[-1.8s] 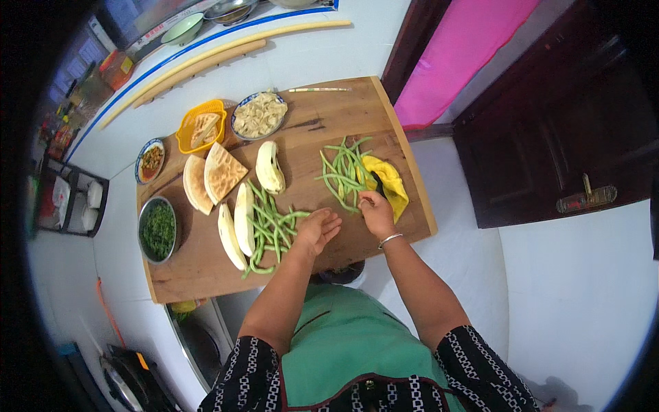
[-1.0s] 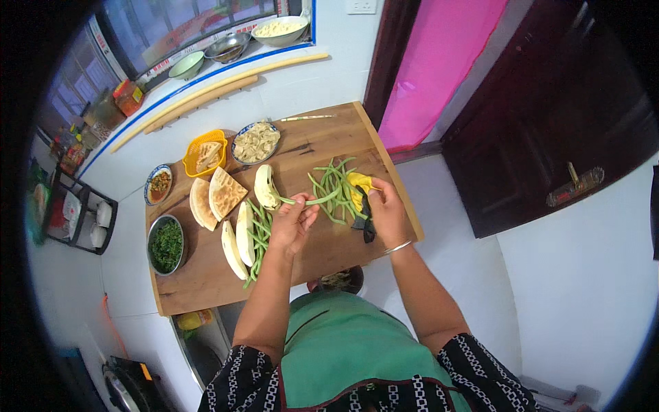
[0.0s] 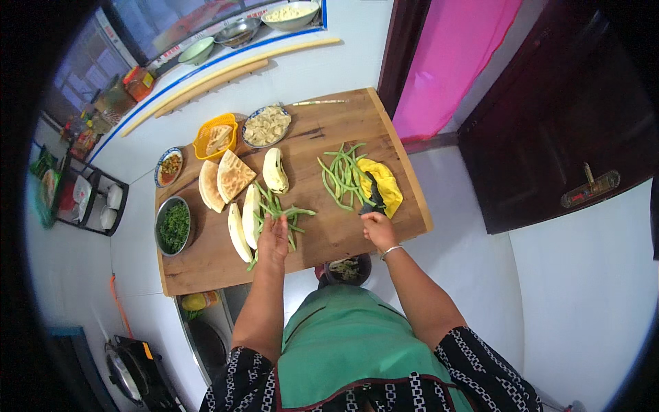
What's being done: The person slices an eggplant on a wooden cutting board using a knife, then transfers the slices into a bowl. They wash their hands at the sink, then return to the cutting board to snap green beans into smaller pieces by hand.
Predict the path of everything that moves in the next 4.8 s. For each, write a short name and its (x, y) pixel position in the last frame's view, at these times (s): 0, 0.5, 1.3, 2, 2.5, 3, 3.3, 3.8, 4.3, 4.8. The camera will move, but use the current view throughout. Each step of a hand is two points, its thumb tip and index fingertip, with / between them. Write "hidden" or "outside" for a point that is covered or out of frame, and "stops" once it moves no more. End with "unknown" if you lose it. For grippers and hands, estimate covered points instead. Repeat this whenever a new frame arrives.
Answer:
green bean: (329, 190) (324, 191) (334, 223) (309, 221) (309, 221) (309, 221) (309, 221) hidden hidden hidden
curved green bean: hidden hidden hidden hidden (348, 187) (388, 276) (385, 280) (320, 239) hidden hidden
pale thin green bean: hidden hidden hidden hidden (322, 171) (322, 171) (322, 171) (322, 171) (324, 177) (334, 192)
left hand: (268, 215)/(275, 215) (315, 205)/(310, 195) (315, 211)/(316, 220) (284, 196)/(283, 192) (339, 194)/(335, 185) (389, 261)/(387, 267) (384, 267)/(379, 273) (303, 220)/(302, 230) (268, 202)/(266, 200) (333, 214)/(335, 214)
right hand: (364, 217)/(362, 216) (339, 208)/(344, 209) (380, 223)/(376, 229) (354, 200)/(358, 195) (364, 194)/(363, 198) (384, 230)/(395, 240) (401, 211)/(396, 221) (363, 237)/(359, 244) (340, 192)/(346, 191) (340, 209)/(340, 213)

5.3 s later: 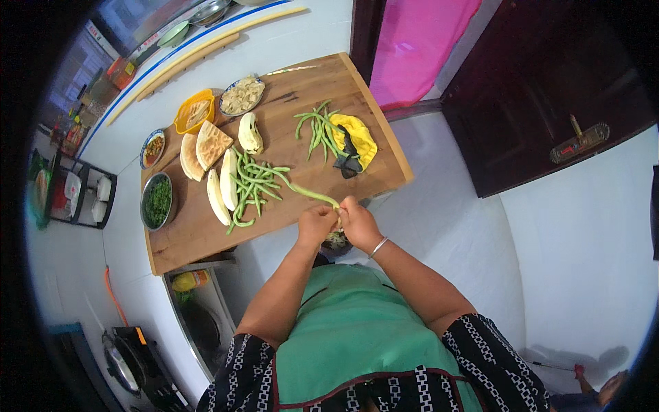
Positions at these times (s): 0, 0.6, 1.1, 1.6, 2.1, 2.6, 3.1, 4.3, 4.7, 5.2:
pale thin green bean: (307, 192) (308, 185) (276, 182) (330, 215) hidden hidden hidden hidden hidden hidden
green bean: hidden hidden hidden hidden hidden hidden hidden hidden (291, 131) (332, 182)
left hand: (336, 213)/(337, 212) (315, 212)/(319, 211) (273, 188)/(276, 187) (338, 238)/(337, 240) (322, 239)/(328, 247) (316, 215)/(320, 209) (320, 223)/(323, 217) (297, 152)/(300, 150) (299, 134)/(302, 137) (332, 198)/(331, 202)
right hand: (340, 210)/(344, 207) (324, 209)/(326, 214) (276, 179)/(280, 186) (342, 237)/(343, 242) (349, 223)/(350, 233) (334, 213)/(327, 210) (338, 218)/(333, 212) (344, 143)/(346, 136) (315, 163)/(316, 154) (338, 160)/(337, 160)

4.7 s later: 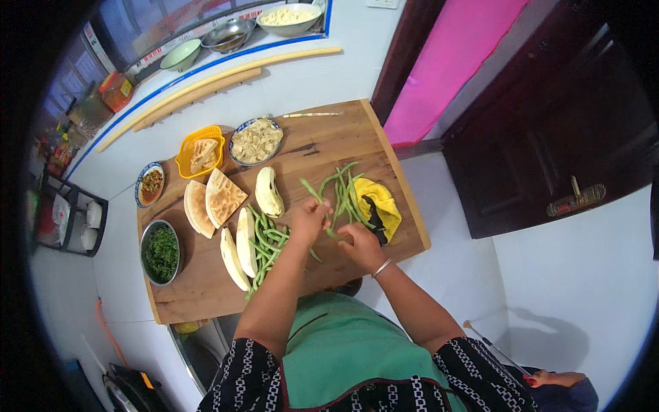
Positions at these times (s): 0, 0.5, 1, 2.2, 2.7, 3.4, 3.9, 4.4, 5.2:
green bean: (318, 200) (367, 266) (284, 227) hidden hidden hidden hidden hidden hidden
green bean: (326, 181) (326, 181) (326, 181) (356, 248) (281, 223) hidden hidden hidden hidden
green bean: hidden hidden hidden (335, 203) (335, 203) (344, 223) (360, 272) (362, 264) (334, 294)
left hand: (328, 204)/(330, 207) (366, 280)/(363, 282) (292, 243)/(291, 242) (353, 252)/(348, 244) (286, 231)/(276, 234) (327, 210)/(331, 215) (356, 249)/(361, 249) (370, 270)/(375, 266) (337, 264)/(343, 268)
right hand: (344, 237)/(345, 227) (377, 248)/(374, 245) (349, 225)/(344, 229) (376, 261)/(374, 267) (345, 234)/(344, 240) (348, 243)/(355, 246) (373, 294)/(374, 295) (387, 281)/(381, 290) (357, 263)/(356, 264)

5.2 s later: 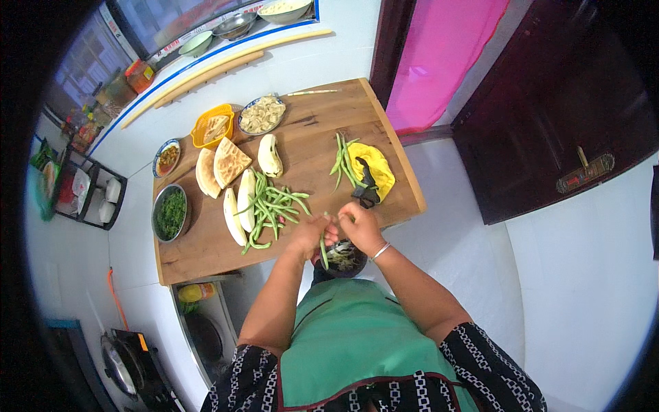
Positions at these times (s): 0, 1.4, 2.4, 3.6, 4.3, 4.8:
light green bean: hidden (341, 224) (282, 231) (285, 229) (296, 214) (291, 206)
left hand: (327, 216)/(332, 221) (340, 213)/(341, 214) (283, 198)/(290, 204) (283, 196)/(285, 205) (289, 205)/(294, 213) (288, 198)/(292, 196)
right hand: (344, 213)/(344, 215) (342, 202)/(342, 209) (285, 194)/(291, 201) (296, 198)/(297, 205) (300, 204)/(300, 210) (296, 191)/(295, 199)

